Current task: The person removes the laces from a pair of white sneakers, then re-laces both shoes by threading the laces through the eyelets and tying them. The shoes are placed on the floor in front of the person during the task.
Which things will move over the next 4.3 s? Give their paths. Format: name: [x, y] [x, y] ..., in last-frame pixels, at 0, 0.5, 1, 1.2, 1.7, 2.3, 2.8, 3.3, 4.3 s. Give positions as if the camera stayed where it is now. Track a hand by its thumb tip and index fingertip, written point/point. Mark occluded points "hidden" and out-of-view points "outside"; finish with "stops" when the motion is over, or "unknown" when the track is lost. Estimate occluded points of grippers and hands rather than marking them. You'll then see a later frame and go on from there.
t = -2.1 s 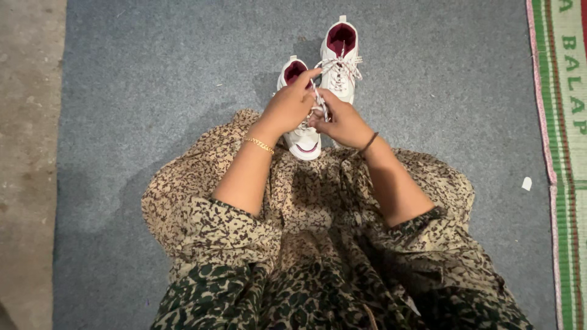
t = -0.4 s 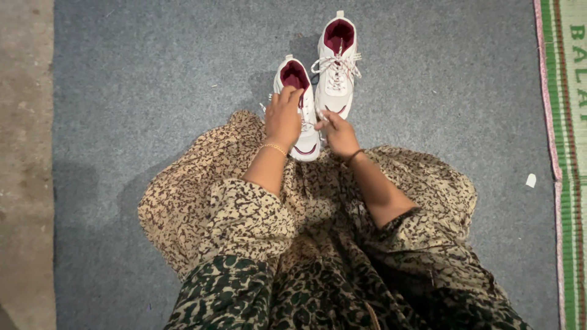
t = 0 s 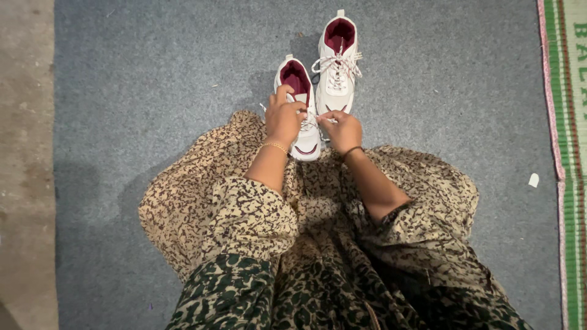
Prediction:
white speckled shoelace: [311, 120] [311, 119] [309, 115] [307, 118] [299, 94] [308, 114] [304, 116] [302, 122] [297, 123]
left hand: [306, 118]/[305, 112] [307, 118]/[307, 112] [305, 118]/[304, 111] [299, 108]/[300, 103] outside [361, 24]/[361, 23] [289, 110]/[286, 107] [294, 164]/[301, 158] [293, 122]/[289, 122]
right hand: [319, 120]/[323, 119] [321, 116]/[323, 115] [309, 116]/[316, 111] [303, 133]/[321, 104] [307, 138]/[330, 107] [308, 137]/[332, 105] [359, 105]/[364, 96] [315, 128]/[315, 121] [306, 119]/[301, 116]

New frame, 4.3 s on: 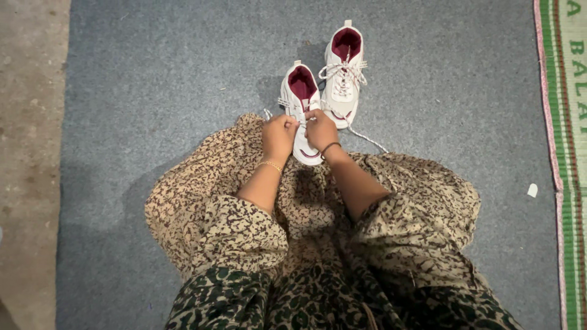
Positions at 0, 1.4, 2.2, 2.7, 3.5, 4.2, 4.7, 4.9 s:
white speckled shoelace: [302, 124] [323, 104] [330, 128] [330, 134] [315, 130] [314, 129] [311, 125] [300, 103]
left hand: [298, 123]/[294, 123] [299, 118]/[299, 109] [314, 111]/[315, 95] [330, 141]/[335, 134] [304, 109]/[307, 104] [305, 116]/[309, 113] [298, 96]/[296, 94] [234, 42]/[240, 44]
right hand: [311, 121]/[306, 117] [508, 12]/[490, 18] [359, 119]/[353, 121] [346, 110]/[340, 104] [319, 119]/[320, 118] [318, 113]/[324, 105] [319, 115]/[315, 97] [322, 113]/[318, 97]

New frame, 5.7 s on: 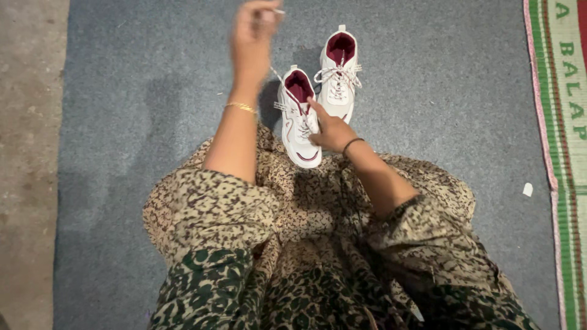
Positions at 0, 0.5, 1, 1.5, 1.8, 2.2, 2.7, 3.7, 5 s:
white speckled shoelace: [298, 107] [312, 103] [306, 114] [303, 113] [302, 113] [302, 115] [303, 116] [303, 114] [312, 124]
left hand: [272, 11]/[274, 5] [327, 64]/[347, 75] [310, 86]/[312, 89] [294, 120]/[288, 115] [296, 120]/[290, 115] [295, 118]/[291, 112] [298, 114]/[294, 118] [288, 118]/[300, 108] [301, 112]/[308, 96]
right hand: [310, 139]/[309, 99] [351, 71]/[337, 72] [306, 106]/[303, 101] [312, 118]/[306, 113] [307, 115]/[304, 112] [306, 118]/[302, 113] [305, 117]/[304, 114] [311, 106]/[311, 106] [331, 124]/[328, 123]

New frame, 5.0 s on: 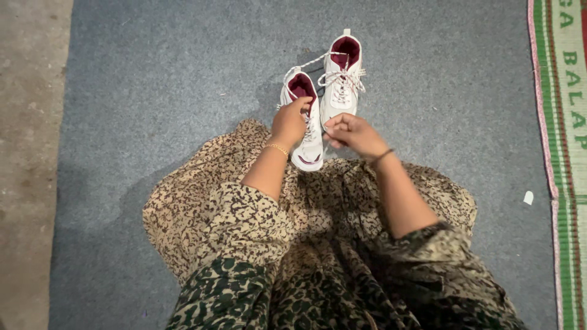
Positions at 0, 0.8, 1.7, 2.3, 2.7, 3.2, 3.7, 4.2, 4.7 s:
white speckled shoelace: [313, 127] [314, 121] [311, 122] [312, 121] [302, 106] [287, 83] [304, 114] stops
left hand: [302, 115]/[309, 99] [310, 109]/[312, 105] [308, 111]/[310, 109] [306, 111]/[308, 109] [287, 90]/[282, 84] [209, 20]/[213, 17] [308, 78]/[301, 56] [302, 122]/[305, 118] [304, 132]/[308, 119]
right hand: [333, 129]/[329, 127] [324, 109]/[324, 103] [323, 110]/[319, 95] [318, 112]/[319, 96] [323, 111]/[315, 103] [323, 111]/[313, 102] [323, 96]/[323, 92] [306, 122]/[317, 117] [310, 120]/[322, 113]

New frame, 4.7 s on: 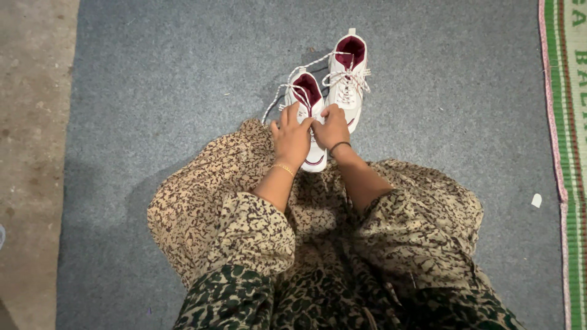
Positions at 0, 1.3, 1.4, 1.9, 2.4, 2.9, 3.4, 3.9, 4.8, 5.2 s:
white speckled shoelace: [309, 115] [312, 116] [313, 116] [312, 113] [303, 103] [306, 107] [301, 115] [302, 119] [303, 116] [308, 112]
left hand: [307, 133]/[311, 121] [309, 126]/[311, 113] [307, 125]/[308, 117] [306, 112]/[306, 113] [326, 116]/[312, 115] [304, 53]/[307, 48] [290, 113]/[290, 110] [294, 116]/[288, 117] [298, 114]/[300, 99] [295, 113]/[296, 105]
right hand: [313, 121]/[325, 114] [320, 123]/[330, 112] [319, 123]/[330, 112] [319, 125]/[329, 113] [320, 123]/[327, 113] [311, 119]/[305, 112] [309, 109]/[307, 100] [309, 111]/[305, 104] [307, 112]/[307, 110] [318, 93]/[318, 91]

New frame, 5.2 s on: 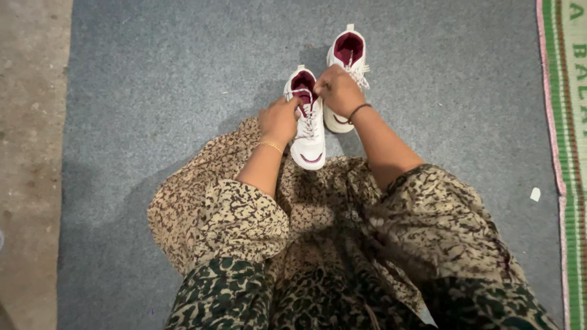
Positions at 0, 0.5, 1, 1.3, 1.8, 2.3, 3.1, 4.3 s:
white speckled shoelace: [310, 112] [307, 117] [314, 99] [312, 103] [308, 111] stops
left hand: [297, 113]/[298, 105] [295, 116]/[297, 107] [298, 113]/[296, 106] [298, 121]/[296, 97] [304, 132]/[301, 127] [299, 127]/[300, 125] [301, 126]/[300, 124] [309, 141]/[301, 120]
right hand: [319, 93]/[319, 91] [310, 110]/[310, 106] [444, 9]/[441, 10] [390, 55]/[389, 58] [312, 151]/[325, 138] [313, 151]/[325, 137] [312, 152]/[324, 137] [319, 128]/[319, 128]

